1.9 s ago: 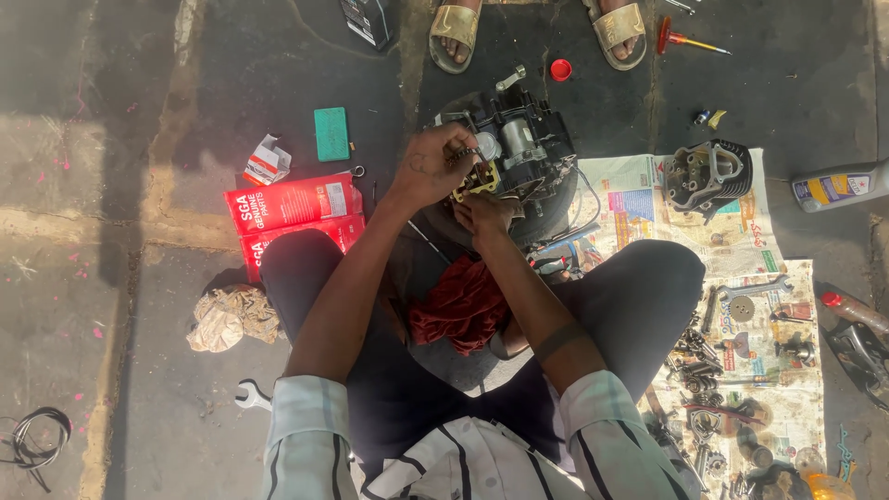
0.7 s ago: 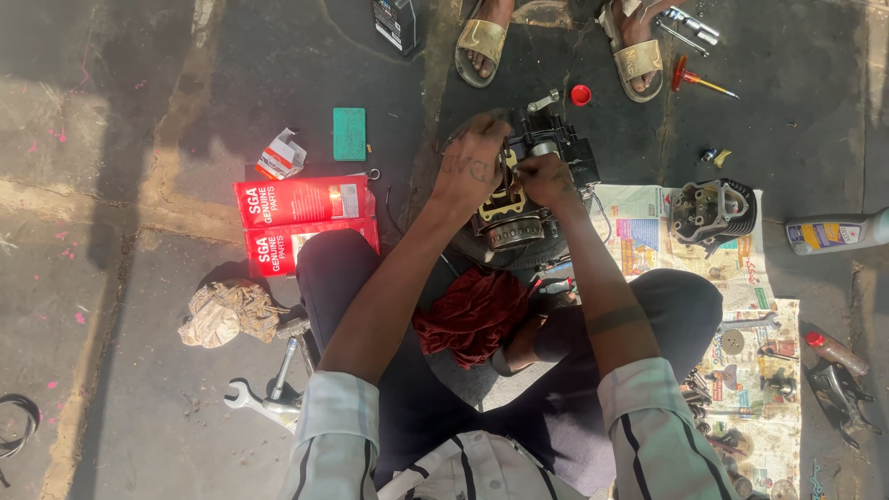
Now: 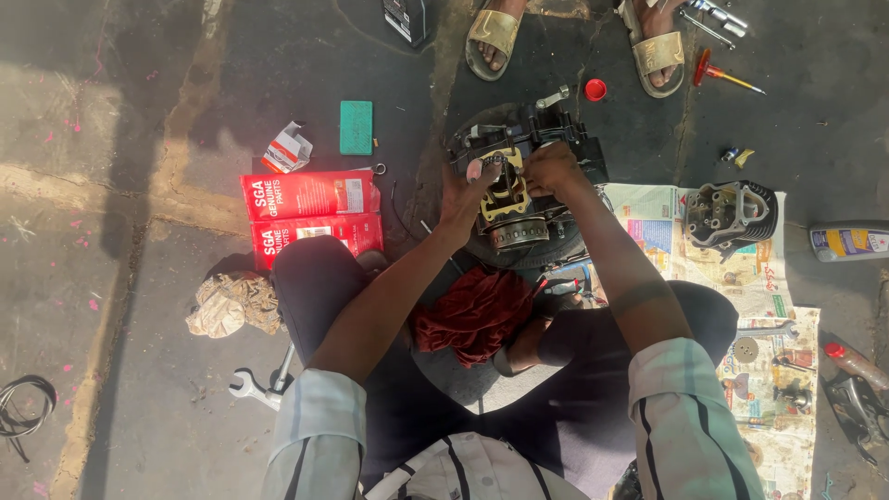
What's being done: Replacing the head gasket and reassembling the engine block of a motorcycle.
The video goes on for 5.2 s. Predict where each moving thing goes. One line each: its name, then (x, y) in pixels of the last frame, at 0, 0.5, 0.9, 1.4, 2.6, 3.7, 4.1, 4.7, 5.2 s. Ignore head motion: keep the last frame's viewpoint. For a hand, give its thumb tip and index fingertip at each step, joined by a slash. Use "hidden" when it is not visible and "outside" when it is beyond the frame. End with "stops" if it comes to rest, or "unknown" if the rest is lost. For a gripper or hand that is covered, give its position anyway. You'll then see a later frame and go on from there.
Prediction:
yellow cylinder gasket: (503, 183) (505, 185) (505, 174) (504, 172) (500, 173) (499, 161) (493, 161) (463, 120) (471, 116)
dark metal timing chain: (492, 161) (492, 165) (495, 164) (494, 165) (494, 169) (498, 181) (502, 175) hidden hidden
left hand: (497, 168)/(449, 155) (495, 175)/(466, 153) (498, 170)/(477, 158) (500, 169)/(475, 158) (499, 175)/(484, 180) (508, 186)/(469, 145) (505, 177)/(475, 148) (532, 162)/(499, 142) (530, 158)/(493, 134)
right hand: (520, 170)/(520, 170) (519, 171)/(517, 168) (516, 168)/(513, 162) (513, 168)/(510, 164) (509, 165)/(510, 163) (511, 151)/(507, 146) (509, 101)/(513, 101) (483, 148)/(489, 135) (484, 136)/(494, 125)

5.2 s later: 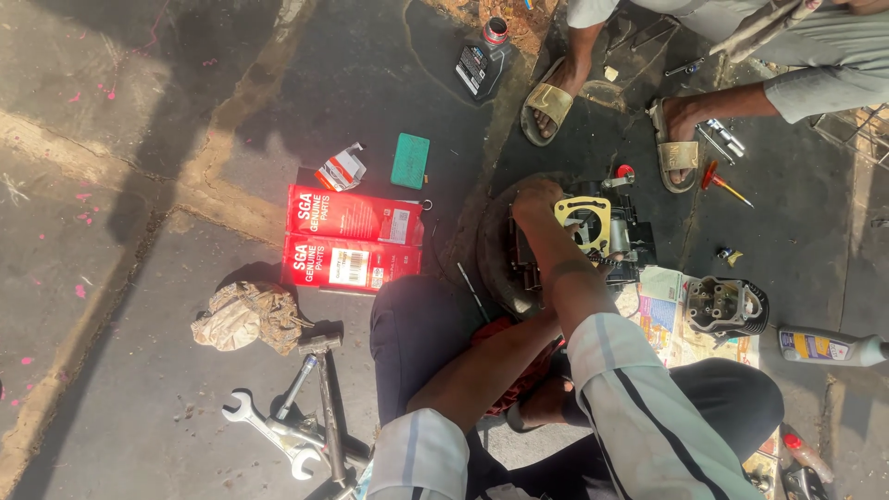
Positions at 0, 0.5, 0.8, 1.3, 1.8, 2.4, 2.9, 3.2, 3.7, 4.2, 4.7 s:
yellow cylinder gasket: (582, 228) (581, 222) (578, 225) (593, 252) (575, 262) (595, 236) (596, 237) (598, 239) (595, 239) (586, 256) (590, 260)
dark metal timing chain: hidden hidden hidden hidden (576, 273) hidden hidden hidden hidden (597, 272) (591, 285)
round metal flywheel: hidden hidden hidden hidden (552, 329) (570, 317) stops
left hand: (595, 258)/(559, 226) (591, 264)/(555, 227) (589, 271)/(555, 232) (606, 298)/(577, 258) (582, 282)/(565, 253) (595, 266)/(584, 244) (596, 266)/(583, 246) (594, 266)/(581, 247) (593, 266)/(581, 247) (595, 278)/(579, 251) (592, 285)/(580, 253)
right hand: (525, 212)/(535, 204) (540, 217)/(545, 205) (532, 213)/(537, 204) (529, 219)/(531, 207) (576, 345)/(578, 328) (530, 278)/(540, 276) (529, 276)/(538, 278) (534, 283)/(537, 290) (533, 283)/(534, 291) (526, 288)/(534, 295) (525, 290)/(531, 292)

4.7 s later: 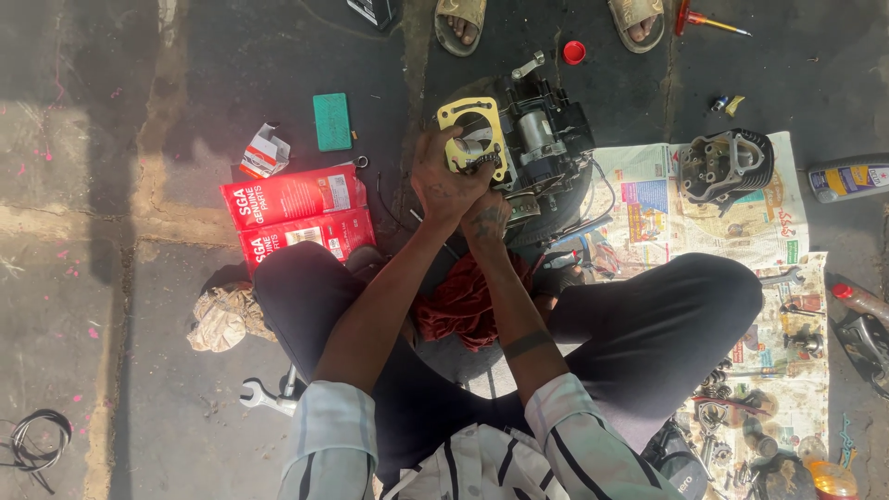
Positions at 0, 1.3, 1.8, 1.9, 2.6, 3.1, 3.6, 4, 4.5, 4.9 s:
yellow cylinder gasket: (474, 136) (478, 141) (480, 142) (480, 142) (486, 146) (480, 153) (479, 149) (482, 140) (486, 149) (489, 156)
dark metal timing chain: (483, 161) (478, 161) (481, 155) (482, 155) (488, 154) (493, 153) (495, 156) (499, 151) (494, 158) (501, 153)
left hand: (486, 161)/(459, 131) (484, 190)/(461, 132) (480, 182)/(472, 188) (480, 176)/(473, 186) (483, 172)/(479, 175) (429, 138)/(442, 145) (449, 131)/(439, 125) (452, 125)/(448, 115) (455, 135)/(443, 117) (492, 155)/(488, 118)
right hand: (460, 192)/(469, 192) (497, 149)/(481, 140) (496, 149)/(480, 142) (494, 151)/(479, 144) (501, 157)/(484, 151) (506, 145)/(493, 138) (504, 147)/(491, 140) (510, 150)/(495, 142) (506, 148)/(492, 138) (508, 145)/(496, 134)

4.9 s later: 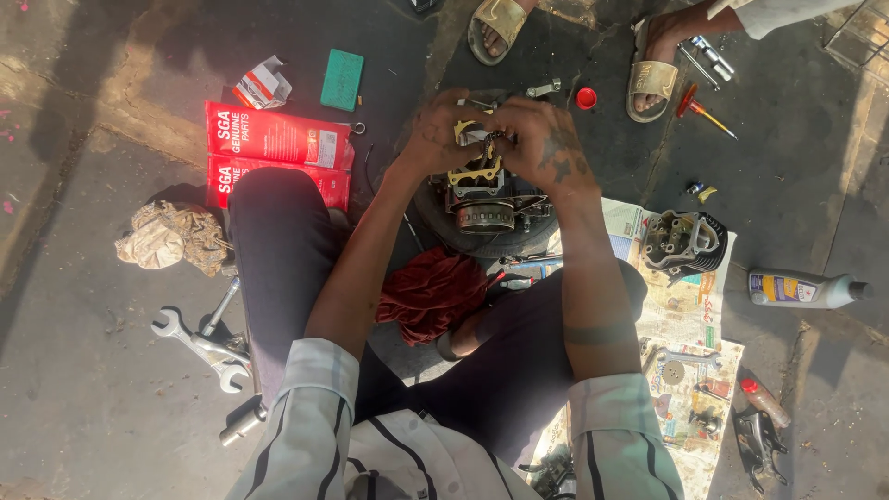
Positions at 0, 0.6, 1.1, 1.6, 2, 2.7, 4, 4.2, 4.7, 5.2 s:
yellow cylinder gasket: (475, 153) (476, 149) (476, 157) (477, 155) (468, 154) (472, 161) (471, 169) stops
dark metal timing chain: (489, 147) (492, 150) (474, 154) (484, 156) (481, 157) (482, 160) stops
left hand: (479, 152)/(485, 116) (521, 180)/(445, 144) (509, 167)/(462, 145) (507, 192)/(454, 157) (430, 131)/(437, 135) (454, 152)/(450, 136) (442, 176)/(435, 156) (451, 178)/(442, 159) (448, 178)/(439, 147) (454, 169)/(446, 166)
right hand: (498, 141)/(490, 127) (503, 144)/(495, 135) (483, 152)/(474, 142) (498, 147)/(488, 137) (498, 148)/(488, 138) (494, 146)/(488, 133) (496, 150)/(484, 140) stops

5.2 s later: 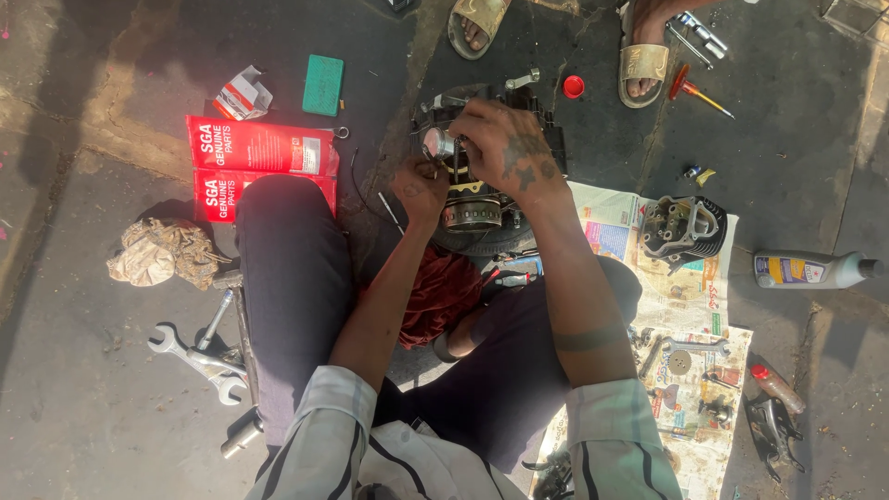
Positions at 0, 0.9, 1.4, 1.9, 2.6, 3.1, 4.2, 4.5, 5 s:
dark metal timing chain: (457, 158) (459, 162) (451, 155) (439, 156) (445, 161) (449, 152) (446, 152) (443, 152) (434, 161)
left hand: (441, 165)/(433, 163) (445, 168)/(421, 148) (452, 166)/(451, 145) (464, 166)/(446, 148) (472, 173)/(452, 154) (472, 161)/(455, 148) (471, 160)/(451, 144) (473, 163)/(452, 146) (452, 164)/(432, 151)
right hand: (472, 143)/(458, 134) (471, 141)/(460, 131) (498, 150)/(493, 134) (474, 175)/(478, 171) (484, 169)/(489, 165) (479, 170)/(499, 155) (484, 162)/(489, 157) (477, 157)/(483, 153) (490, 170)/(505, 155)

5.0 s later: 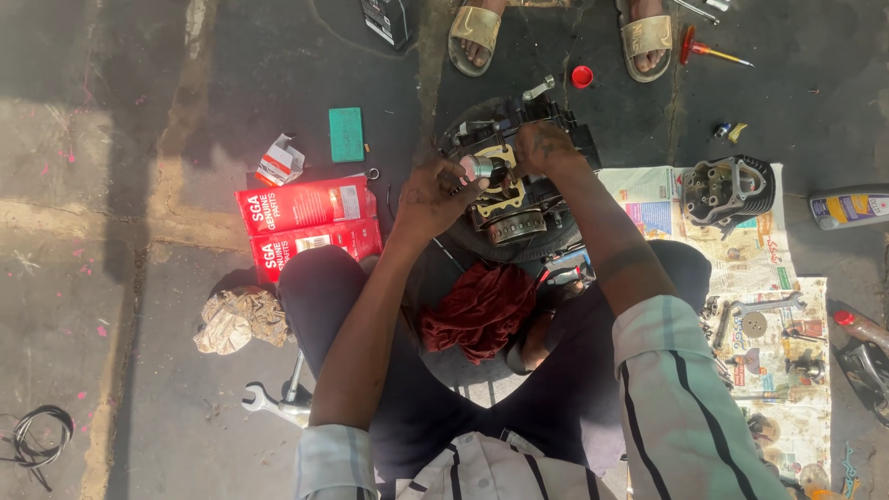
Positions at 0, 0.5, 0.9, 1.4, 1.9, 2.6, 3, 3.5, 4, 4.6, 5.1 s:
dark metal timing chain: (467, 185) (461, 185) (462, 186) (462, 223) (455, 227) (455, 226) (468, 216) (459, 219) (482, 209) (507, 241) (517, 241)
round metal flywheel: (515, 226) (515, 226) (515, 226) (515, 226) (515, 226) (515, 226) (515, 226) (509, 239) (525, 247) (536, 280) (532, 278)
left hand: (484, 184)/(461, 175) (483, 188)/(460, 180) (483, 188)/(457, 181) (456, 234)/(430, 229) (431, 241)/(430, 233) (448, 187)/(448, 180) (471, 234)/(466, 212) (441, 221)/(431, 205) (491, 213)/(469, 205) (510, 288)/(506, 249) (533, 279)/(526, 249)
right hand: (515, 177)/(527, 159) (520, 178)/(536, 167) (521, 181)/(532, 178) (522, 173)/(538, 161) (507, 164)/(524, 158) (498, 171)/(512, 165) (533, 174)/(535, 166) (518, 258)/(532, 251) (512, 254)/(521, 245) (535, 284)/(547, 270) (529, 284)/(536, 269)

